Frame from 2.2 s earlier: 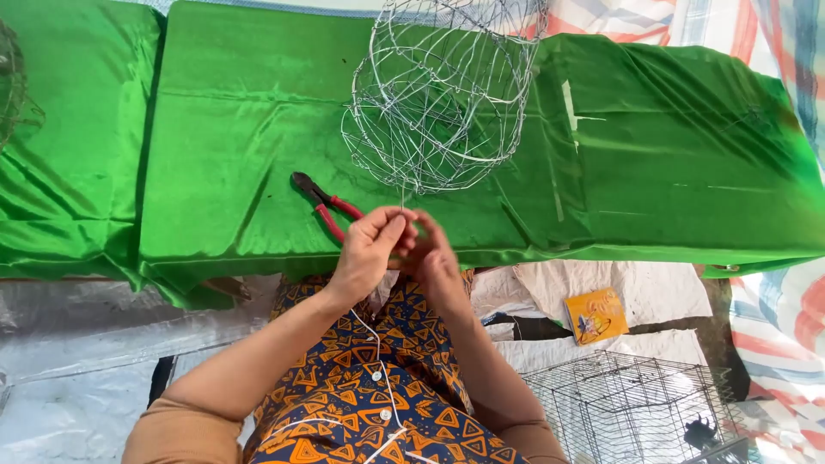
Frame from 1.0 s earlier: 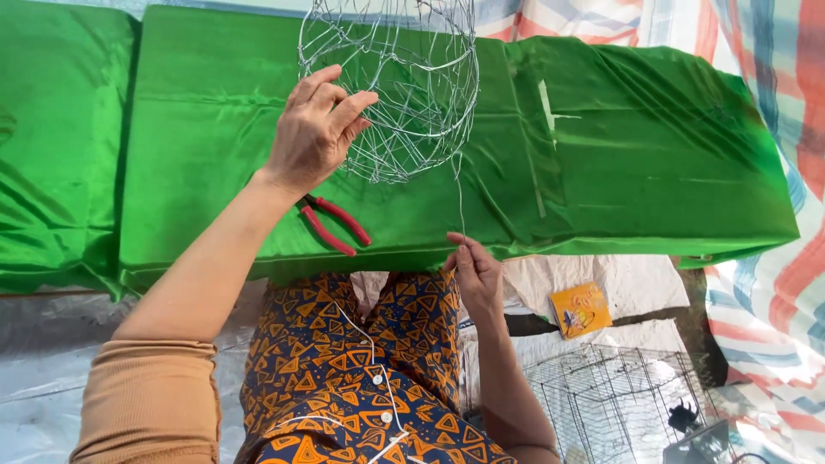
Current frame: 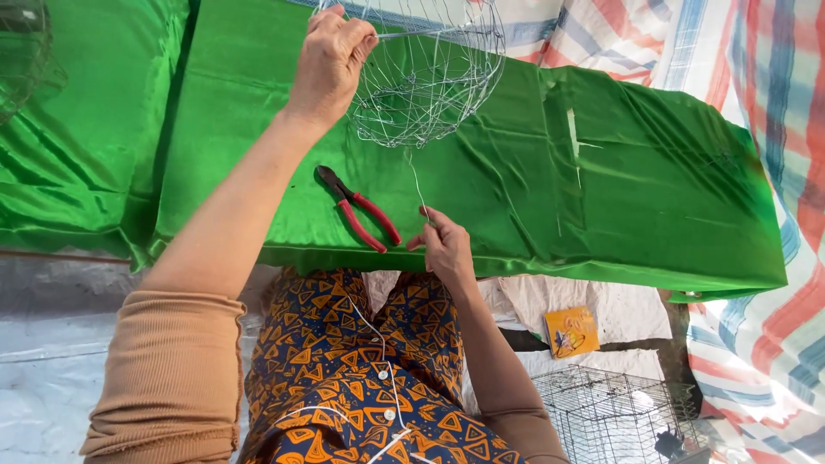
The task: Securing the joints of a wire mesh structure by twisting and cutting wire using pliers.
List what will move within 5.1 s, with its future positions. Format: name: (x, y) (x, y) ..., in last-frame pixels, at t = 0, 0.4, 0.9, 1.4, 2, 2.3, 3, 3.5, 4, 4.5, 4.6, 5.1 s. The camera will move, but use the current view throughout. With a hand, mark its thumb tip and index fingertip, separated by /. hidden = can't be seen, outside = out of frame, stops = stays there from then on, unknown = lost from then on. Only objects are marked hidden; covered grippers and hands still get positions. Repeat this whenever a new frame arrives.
silver wire mesh basket: (415, 62) (421, 62) (431, 72) (438, 82) (437, 87) (439, 89) (445, 97) (448, 97) (457, 93) (458, 96) (456, 99) (463, 91)
left hand: (378, 37)/(372, 41) (397, 51)/(389, 49) (419, 77)/(410, 77) (431, 96)/(426, 91) (425, 104)/(421, 104) (429, 108)/(423, 107) (429, 116)/(434, 114) (445, 119)/(438, 119) (442, 139)/(448, 144) (454, 143)/(442, 139) (448, 138)/(439, 140) (452, 143)/(448, 142)
right hand: (426, 225)/(419, 211) (431, 214)/(415, 212) (434, 202)/(422, 191) (436, 214)/(425, 201) (432, 219)/(421, 206) (430, 220)/(419, 206) (426, 237)/(430, 217) (444, 255)/(440, 224) (475, 190)/(448, 183) (500, 173)/(472, 185) (498, 173)/(470, 191) (486, 129)/(478, 132)

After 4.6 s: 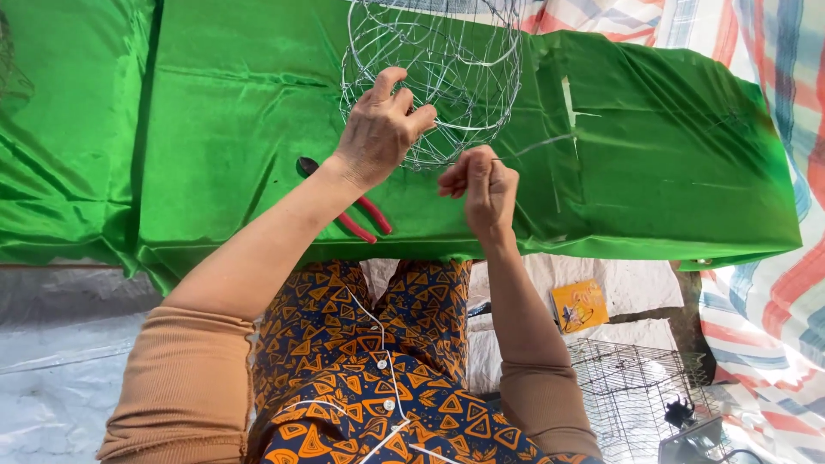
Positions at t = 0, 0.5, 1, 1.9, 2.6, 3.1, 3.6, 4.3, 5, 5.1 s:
silver wire mesh basket: (432, 75) (437, 66) (425, 53) (431, 57) (451, 49) (449, 58) (450, 59) (445, 61) (449, 50) (453, 48)
left hand: (428, 118)/(419, 121) (431, 124)/(427, 122) (432, 134)/(414, 105) (424, 135)/(413, 106) (444, 135)/(436, 98) (439, 138)/(426, 118) (413, 142)/(414, 138) (405, 154)/(411, 146) (395, 163)/(401, 157) (396, 168)/(403, 161)
right hand: (479, 152)/(453, 173) (463, 106)/(457, 109) (442, 70)/(442, 88) (438, 58)/(431, 93) (457, 73)/(441, 101) (453, 79)/(440, 116) (470, 71)/(448, 109) (476, 67)/(448, 103) (506, 33)/(474, 79) (515, 27)/(483, 72)

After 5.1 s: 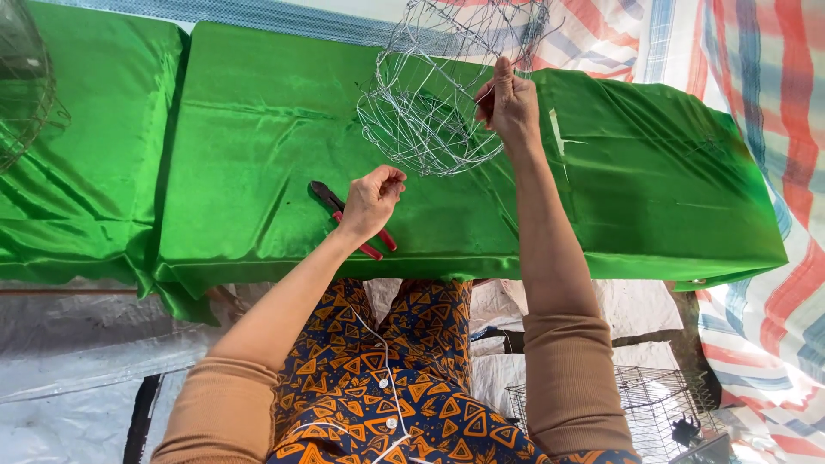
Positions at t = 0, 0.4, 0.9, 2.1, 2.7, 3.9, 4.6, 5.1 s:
silver wire mesh basket: (450, 80) (455, 74) (462, 83) (477, 97) (474, 98) (469, 99) (463, 98) (460, 103)
left hand: (399, 188)/(405, 181) (391, 195)/(395, 191) (373, 175)/(380, 171) (406, 159)/(412, 129) (442, 111)/(444, 124) (377, 268)/(383, 279) (344, 331)/(354, 334) (358, 339)/(367, 342)
right hand: (504, 61)/(477, 100) (523, 42)/(499, 83) (539, 68)/(515, 114) (564, 105)/(537, 148) (559, 107)/(534, 149) (559, 110)/(533, 149) (554, 104)/(527, 145) (550, 107)/(521, 147)

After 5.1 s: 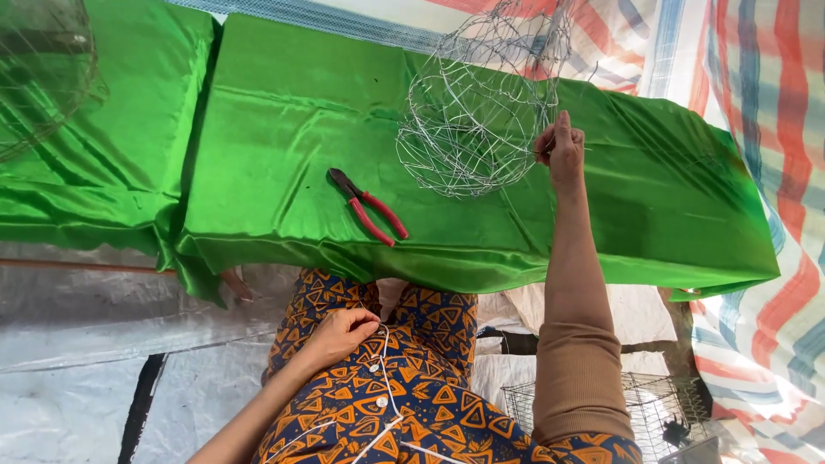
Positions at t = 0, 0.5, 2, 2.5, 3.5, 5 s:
silver wire mesh basket: (481, 103) (468, 96) (425, 58) (417, 45) (466, 86) (471, 99)
left hand: (373, 322)/(380, 326) (451, 177)/(458, 155) (421, 43)/(415, 63) (400, 25)/(392, 48) (466, 148)/(457, 154) (472, 168)/(460, 154)
right hand: (566, 111)/(536, 148) (523, 91)/(496, 131) (481, 135)/(479, 121) (486, 181)/(482, 174) (529, 99)/(524, 100) (522, 95)/(522, 106)

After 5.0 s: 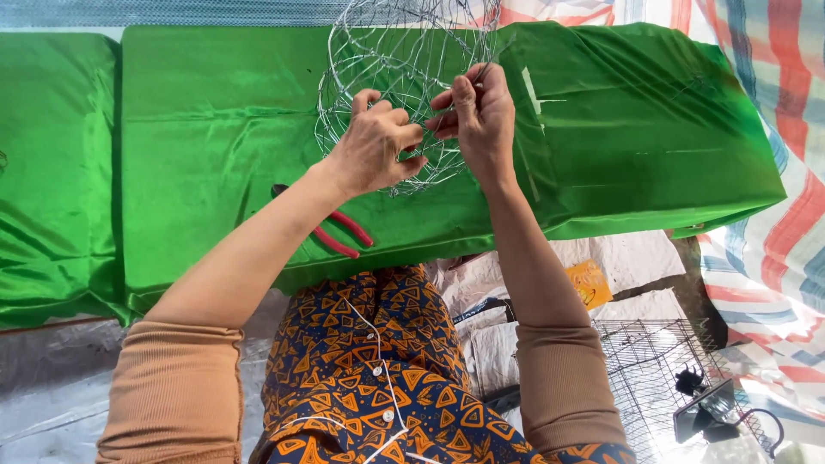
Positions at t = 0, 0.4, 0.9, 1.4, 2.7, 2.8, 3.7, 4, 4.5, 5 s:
silver wire mesh basket: (405, 88) (405, 79) (390, 75) (366, 67) (365, 53) (360, 48) (359, 56) (380, 69) (406, 88) (417, 86)
left hand: (426, 162)/(410, 148) (421, 137)/(412, 126) (416, 141)/(390, 123) (390, 72)/(373, 78) (389, 44)/(375, 58) (379, 34)/(369, 48) (386, 49)/(373, 63) (421, 90)/(402, 95) (442, 147)/(414, 144) (400, 203)/(406, 206)
right hand: (457, 78)/(462, 88) (448, 44)/(455, 54) (468, 84)/(468, 86) (481, 176)/(482, 166) (440, 71)/(446, 51) (463, 70)/(482, 26) (459, 172)/(459, 164) (463, 158)/(460, 156) (484, 163)/(475, 166) (482, 204)/(465, 207)

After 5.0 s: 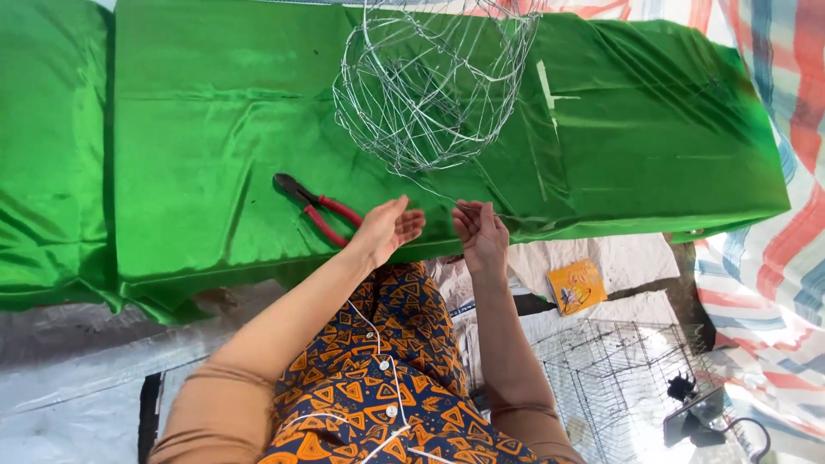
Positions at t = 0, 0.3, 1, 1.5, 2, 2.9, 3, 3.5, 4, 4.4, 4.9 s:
silver wire mesh basket: (432, 77) (438, 73) (438, 68) (440, 65) (442, 47) stops
red-handled cutting pliers: (317, 206) (317, 206) (318, 207) (305, 201) (384, 179) (519, 183) (510, 181) (523, 201) (563, 196) (565, 201) (563, 164)
left hand: (405, 197)/(411, 200) (406, 182)/(407, 182) (417, 195)/(410, 182) (414, 196)/(408, 182) (390, 225)/(395, 212) (175, 98)/(133, 61) (167, 41)/(122, 4) outside outside (259, 26)/outside (352, 145)/(351, 142)
right hand: (490, 202)/(471, 204) (463, 222)/(438, 226) (308, 223)/(322, 196) (292, 200)/(305, 195) (382, 209)/(366, 182) (510, 188)/(522, 177) (501, 187)/(512, 175) (511, 203)/(527, 194) (557, 210)/(567, 198) (555, 205)/(568, 193) (551, 162)/(565, 146)

